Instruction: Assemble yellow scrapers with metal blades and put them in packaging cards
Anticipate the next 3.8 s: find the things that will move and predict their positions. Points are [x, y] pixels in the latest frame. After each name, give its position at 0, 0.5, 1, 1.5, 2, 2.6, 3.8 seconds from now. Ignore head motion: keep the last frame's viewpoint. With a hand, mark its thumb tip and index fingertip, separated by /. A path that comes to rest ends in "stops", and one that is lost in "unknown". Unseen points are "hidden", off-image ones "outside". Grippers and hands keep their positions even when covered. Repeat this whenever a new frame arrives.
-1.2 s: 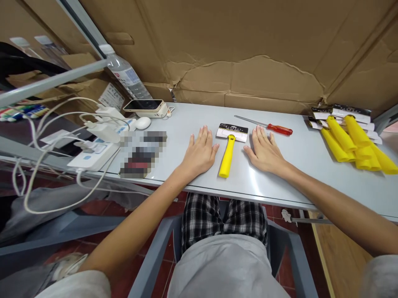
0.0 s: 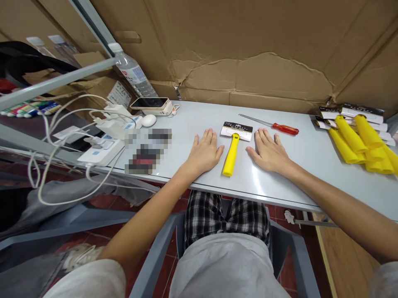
left hand: [222, 146]/[216, 133] [205, 150]/[199, 131] [201, 149]/[192, 135] [202, 150]/[193, 137] [203, 150]/[195, 138] [193, 153]/[185, 141] [192, 153]/[184, 142]

